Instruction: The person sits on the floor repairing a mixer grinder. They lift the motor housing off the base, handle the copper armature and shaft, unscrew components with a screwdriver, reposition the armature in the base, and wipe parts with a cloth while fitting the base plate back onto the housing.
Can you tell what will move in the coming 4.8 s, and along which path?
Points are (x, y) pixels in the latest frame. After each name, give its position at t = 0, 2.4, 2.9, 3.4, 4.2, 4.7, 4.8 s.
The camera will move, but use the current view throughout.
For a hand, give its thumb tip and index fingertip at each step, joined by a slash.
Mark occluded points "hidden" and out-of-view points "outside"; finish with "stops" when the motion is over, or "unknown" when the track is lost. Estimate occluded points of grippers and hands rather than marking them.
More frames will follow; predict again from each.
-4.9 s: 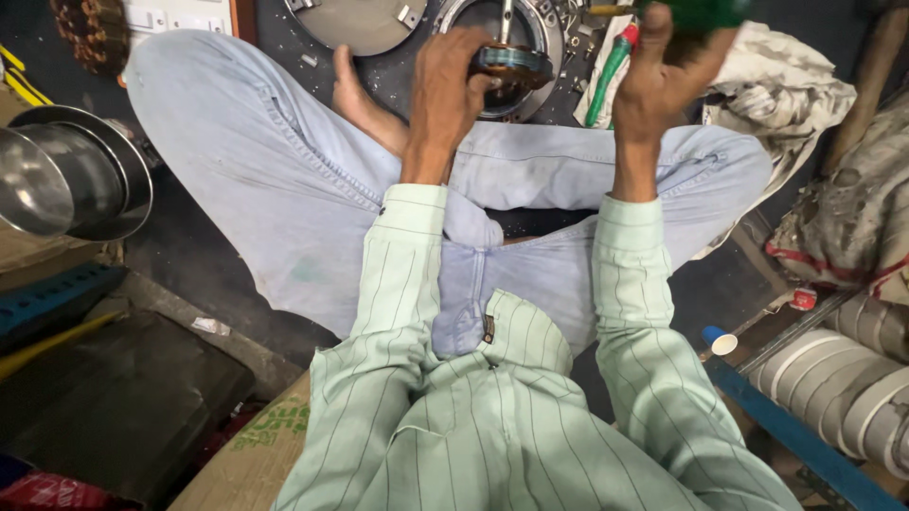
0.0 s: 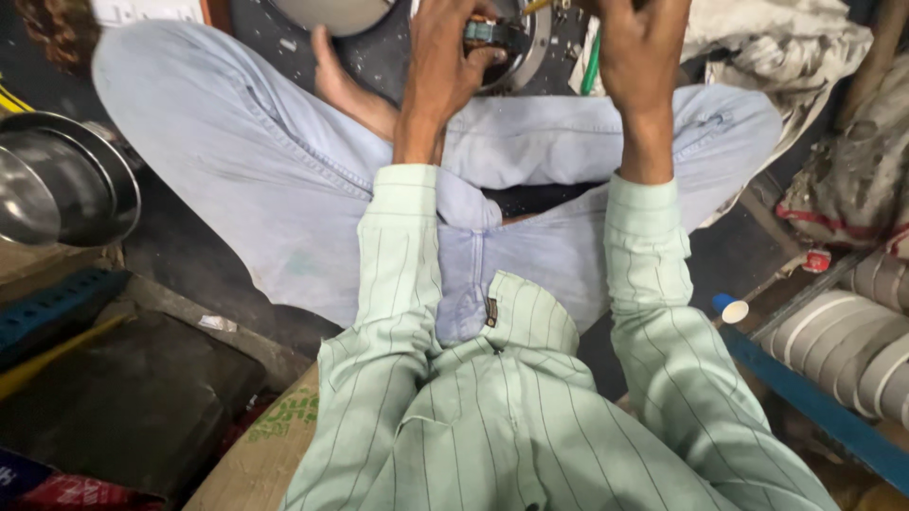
green-handled screwdriver: (547, 3) outside outside (685, 14) (633, 28) outside (615, 28)
left hand: (497, 55)/(487, 18) (473, 46)/outside (478, 49)/(474, 4) (481, 47)/outside (493, 56)/(490, 21) stops
right hand: outside outside outside (719, 8)/outside (669, 25)/outside outside (637, 25)/(639, 4)

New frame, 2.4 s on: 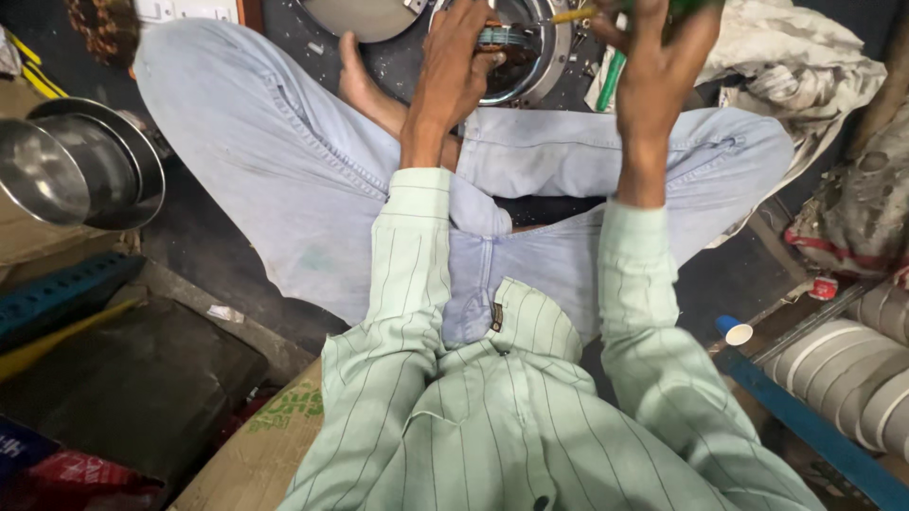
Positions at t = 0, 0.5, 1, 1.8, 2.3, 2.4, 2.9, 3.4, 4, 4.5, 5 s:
copper-wound motor armature with shaft: (504, 38) (503, 41) (500, 37) (509, 55) (510, 53) (509, 53) (507, 53) (508, 53) (498, 49) (502, 48) (515, 55)
green-handled screwdriver: (614, 7) (611, 11) (703, 40) (652, 51) (594, 20) (634, 50) (595, 20) (548, 26) (688, 19) (643, 20) (549, 7)
left hand: (494, 59)/(495, 15) (498, 63)/(498, 19) (502, 61)/(482, 11) (513, 70)/(512, 36) (514, 71)/(510, 38) (515, 70)/(510, 38) (515, 77)/(501, 31) (512, 73)/(500, 35) (462, 43)/(377, 10) (492, 69)/(500, 25) (498, 73)/(506, 34)
right hand: (646, 2)/outside (645, 7)/outside (736, 36)/(743, 7) (686, 50)/(697, 23) outside (656, 48)/(659, 28) (674, 0)/outside (597, 24)/(620, 13) (722, 20)/outside (676, 12)/outside outside

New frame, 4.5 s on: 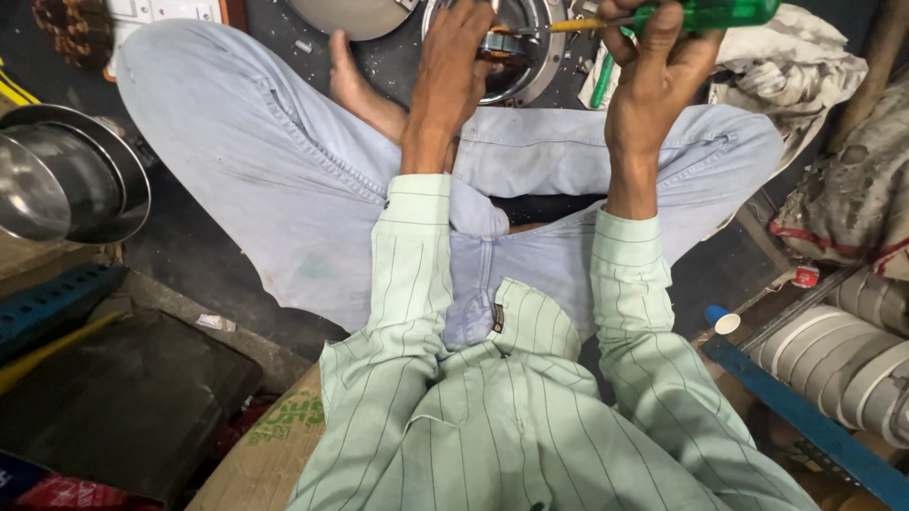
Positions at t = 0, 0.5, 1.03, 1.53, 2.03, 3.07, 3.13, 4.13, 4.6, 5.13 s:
copper-wound motor armature with shaft: (496, 45) (509, 52) (517, 52) (494, 44) (524, 61) hidden hidden (496, 54) (502, 59) (504, 49)
green-handled screwdriver: (639, 18) (545, 5) (673, 24) (668, 56) (684, 100) hidden hidden (589, 13) outside hidden
left hand: (485, 67)/(493, 21) (491, 70)/(499, 31) (500, 69)/(511, 31) (477, 62)/(483, 6) (523, 68)/(530, 48) unknown
right hand: (673, 11)/outside outside (699, 25)/outside (710, 56)/(710, 31) (727, 100)/(725, 78) outside/(641, 7) (625, 25)/(630, 21) (628, 5)/outside outside unknown

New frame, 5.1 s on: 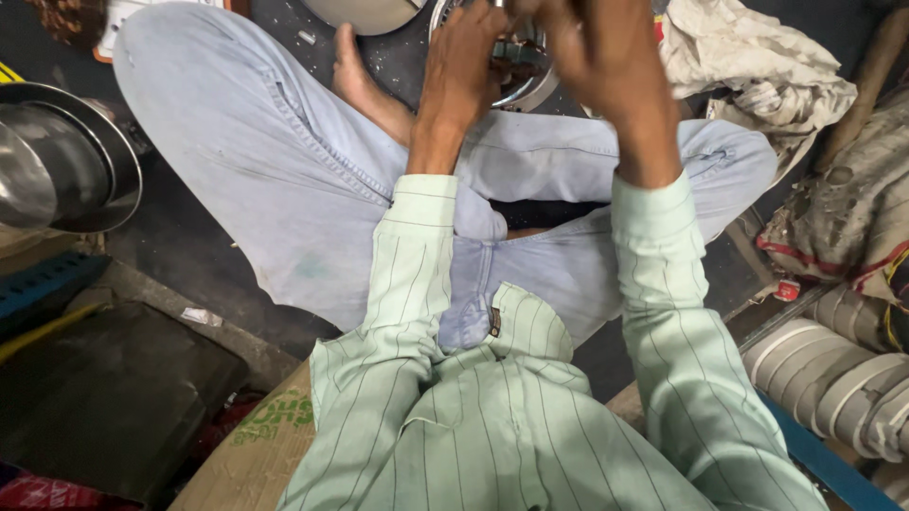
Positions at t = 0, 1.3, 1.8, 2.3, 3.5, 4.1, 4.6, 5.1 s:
copper-wound motor armature with shaft: (508, 53) (502, 42) (498, 39) (497, 42) (502, 36) (499, 30) (499, 45) (497, 53)
green-handled screwdriver: hidden (665, 56) (654, 20) (593, 12) hidden (609, 25) (649, 76) (629, 81)
left hand: (493, 70)/(504, 29) (486, 61)/(503, 7) (476, 60)/outside (478, 59)/(497, 11) (487, 52)/(502, 16) (481, 50)/(492, 5) (477, 60)/(496, 12) (467, 63)/(487, 25)

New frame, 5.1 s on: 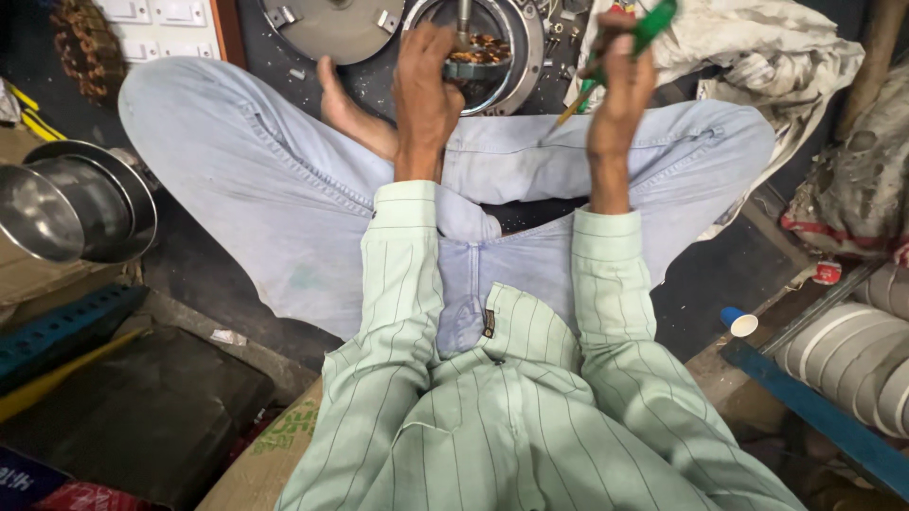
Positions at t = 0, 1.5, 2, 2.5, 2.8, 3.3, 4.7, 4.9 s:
copper-wound motor armature with shaft: (469, 62) (469, 58) (467, 59) (467, 60) (465, 60) (465, 62) (456, 38) (458, 38)
green-handled screwdriver: (604, 71) (595, 59) (569, 17) (592, 42) (608, 45) (601, 57) (529, 56) (533, 56)
left hand: (443, 76)/(454, 38) (447, 95)/(450, 64) (449, 97)/(456, 57) (444, 95)/(452, 65) (440, 108)/(453, 65) (477, 48)/(475, 20) (454, 51)/(471, 27) (450, 54)/(475, 19)
right hand: (620, 40)/(602, 26) (629, 44)/(643, 28) outside (622, 8)/(629, 2) (656, 16)/(653, 13) (598, 42)/(610, 30) (545, 71)/(536, 67) (543, 64)/(540, 56)

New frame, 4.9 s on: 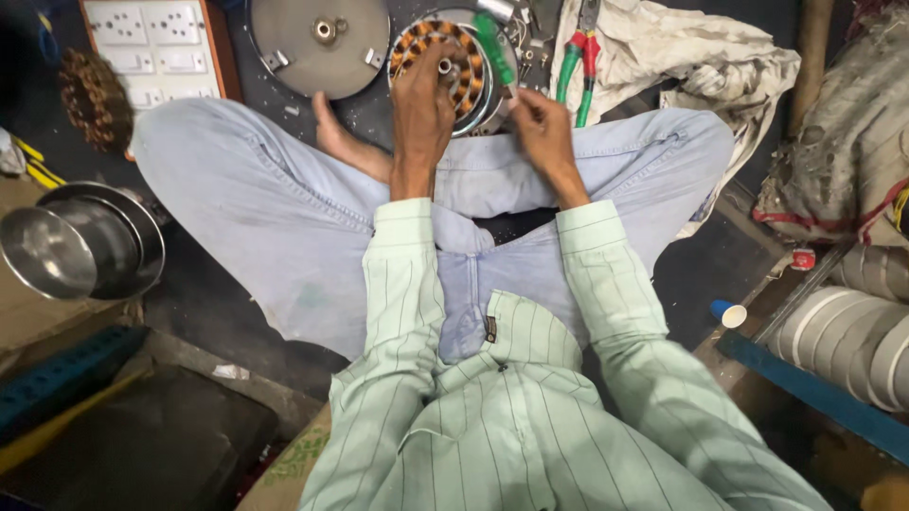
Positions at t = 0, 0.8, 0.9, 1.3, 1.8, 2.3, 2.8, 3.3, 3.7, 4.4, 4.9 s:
copper-wound motor armature with shaft: (440, 70) (439, 73) (439, 71) (458, 76) (435, 60) (433, 61) (433, 61) (427, 63) (424, 62) (444, 67) (451, 70)
green-handled screwdriver: (508, 82) (543, 69) (567, 59) (513, 75) (539, 66) (513, 75) (524, 70) (505, 78) (518, 79) (518, 75) (510, 69)
left hand: (434, 84)/(454, 52) (436, 86)/(459, 57) (436, 87)/(459, 58) (460, 68)/(467, 40) (441, 53)/(442, 41) (439, 59)/(442, 43) (427, 66)/(440, 44) (424, 66)/(435, 43) (422, 61)/(430, 43) (439, 73)/(455, 46) (460, 63)/(457, 55)
right hand: (518, 89)/(515, 82) (534, 81)/(530, 73) (546, 73)/(537, 66) (509, 83)/(504, 84) (523, 88)/(528, 64) (513, 95)/(513, 75) (522, 87)/(522, 64) (513, 100)/(511, 78) (510, 101)/(508, 84) (509, 84)/(503, 84) (498, 83)/(498, 72)

